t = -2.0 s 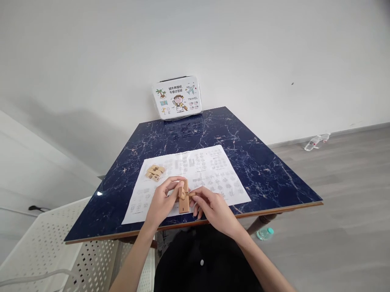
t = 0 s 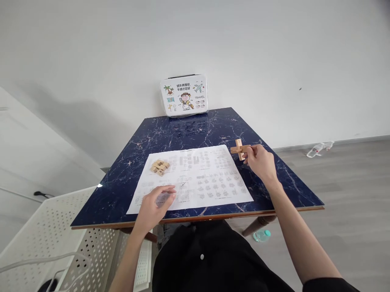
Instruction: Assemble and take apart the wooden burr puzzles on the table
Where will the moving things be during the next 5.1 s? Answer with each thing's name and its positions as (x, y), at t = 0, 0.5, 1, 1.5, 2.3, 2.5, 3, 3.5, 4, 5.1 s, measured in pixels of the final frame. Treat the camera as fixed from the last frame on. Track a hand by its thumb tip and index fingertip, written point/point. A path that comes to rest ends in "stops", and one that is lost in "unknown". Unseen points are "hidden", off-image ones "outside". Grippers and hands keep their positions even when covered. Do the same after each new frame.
pale wooden block burr puzzle: (160, 167) (160, 167) (160, 167) (160, 167) (162, 165) (170, 168) (206, 190) (206, 191) (206, 191) (192, 200)
left hand: (175, 194)/(176, 188) (174, 194)/(174, 189) (174, 193)/(173, 189) (171, 189)/(169, 184) (168, 166)/(159, 157) (178, 170)/(170, 157) (216, 200)/(211, 176) (206, 206)/(197, 179) (204, 206)/(199, 186) (190, 188)/(193, 198)
right hand: (248, 149)/(247, 152) (247, 156)/(251, 155) (227, 178)/(227, 184) (227, 180)/(226, 187) (227, 181)/(226, 187) (227, 181)/(226, 187) (227, 180)/(226, 186) (223, 185)/(222, 185) (214, 201)/(210, 177) (197, 210)/(186, 182)

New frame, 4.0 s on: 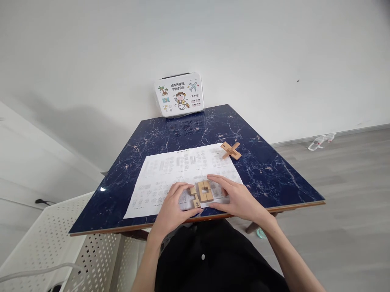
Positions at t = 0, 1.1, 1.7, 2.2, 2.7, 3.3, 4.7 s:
pale wooden block burr puzzle: (202, 193) (188, 202) (179, 184) (183, 190) (186, 186) (189, 190) (188, 197)
left hand: (202, 208)/(196, 188) (185, 191)/(189, 200) (172, 183)/(178, 182) (171, 184)/(180, 198) (182, 188)/(187, 194) (182, 189)/(181, 207) (185, 192)/(184, 207)
right hand: (211, 203)/(206, 178) (193, 213)/(180, 185) (194, 206)/(190, 185) (184, 205)/(188, 181) (182, 197)/(191, 178) (195, 198)/(180, 182) (193, 202)/(177, 191)

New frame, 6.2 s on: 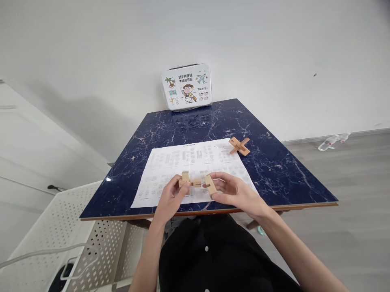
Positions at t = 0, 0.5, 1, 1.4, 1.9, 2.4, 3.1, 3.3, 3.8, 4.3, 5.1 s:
pale wooden block burr puzzle: (188, 182) (192, 184) (191, 183) (192, 183) (194, 186) (195, 185) (191, 187) (193, 187) (194, 190) (192, 191) (206, 177)
pale notched wooden block: (210, 186) (212, 179) (214, 181) (205, 180) (199, 184) hidden hidden hidden hidden hidden hidden
left hand: (189, 182)/(188, 187) (190, 183)/(191, 178) (188, 181)/(190, 175) (187, 180)/(191, 175) (190, 183)/(194, 175) (192, 185)/(196, 176) (196, 192)/(195, 172) (202, 197)/(198, 174) (202, 200)/(200, 181) (198, 205)/(197, 181) (198, 200)/(193, 171)
right hand: (211, 197)/(206, 178) (219, 175)/(206, 177) (210, 172)/(213, 187) (208, 180)/(208, 193) (200, 181)/(208, 191) (197, 181)/(205, 186) (196, 180)/(201, 188) (198, 177)/(204, 187) (195, 187)/(207, 194) (200, 189)/(195, 185) (213, 170)/(221, 186)

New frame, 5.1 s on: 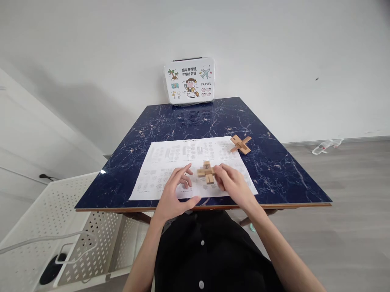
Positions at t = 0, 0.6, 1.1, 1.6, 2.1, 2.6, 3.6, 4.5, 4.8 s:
pale wooden block burr puzzle: (207, 172) (243, 157) stops
left hand: (198, 195)/(194, 165) (195, 188)/(196, 172) (196, 183)/(198, 179) stops
right hand: (215, 166)/(221, 182) (245, 156)/(253, 167) (215, 180)/(224, 190) stops

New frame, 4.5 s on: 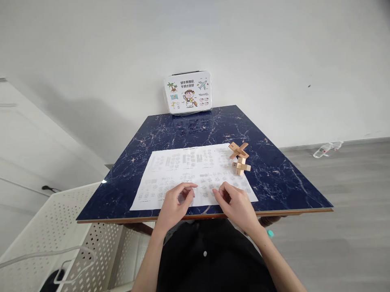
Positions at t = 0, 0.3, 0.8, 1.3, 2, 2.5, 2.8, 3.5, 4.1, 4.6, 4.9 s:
brown flat-slat wooden cross puzzle: (239, 151) (239, 151) (239, 151) (239, 151) (239, 151) (239, 151) (237, 150) (237, 151) (220, 159) (196, 188) (194, 192)
left hand: (195, 191)/(198, 188) (195, 191)/(198, 188) (195, 191)/(198, 188) (195, 191)/(199, 187) (195, 191)/(198, 187) (195, 191)/(198, 187) (194, 191)/(198, 187) (194, 191)/(198, 187) (194, 190)/(196, 187) (199, 198)/(193, 175) (198, 201)/(191, 175)
right hand: (215, 190)/(224, 201) (215, 190)/(224, 201) (215, 190)/(224, 200) (215, 190)/(224, 201) (215, 191)/(224, 201) (252, 150)/(255, 150) (246, 145)/(246, 144) (243, 145)/(240, 146) (229, 149)/(225, 145) (205, 180)/(201, 179) (203, 186)/(201, 185)

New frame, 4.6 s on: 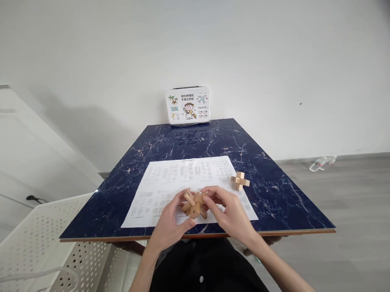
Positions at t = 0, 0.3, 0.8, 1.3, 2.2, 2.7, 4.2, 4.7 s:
brown flat-slat wooden cross puzzle: (196, 204) (193, 208) (192, 209) (188, 206) (189, 204) (189, 204) (199, 198) (203, 193)
flat brown wooden slat: hidden hidden hidden hidden hidden hidden (191, 213) (181, 195)
left hand: (199, 216)/(192, 189) (197, 219)/(191, 190) (196, 223)/(190, 191) (189, 218)/(185, 190) (191, 221)/(189, 193) (193, 218)/(193, 194) (194, 215)/(189, 215) (182, 195)/(178, 195)
right hand: (205, 196)/(201, 195) (203, 203)/(201, 201) (202, 204)/(201, 205) (194, 219)/(194, 210) (196, 215)/(195, 209) (196, 213)/(196, 209) (209, 198)/(208, 201) (214, 194)/(212, 198)

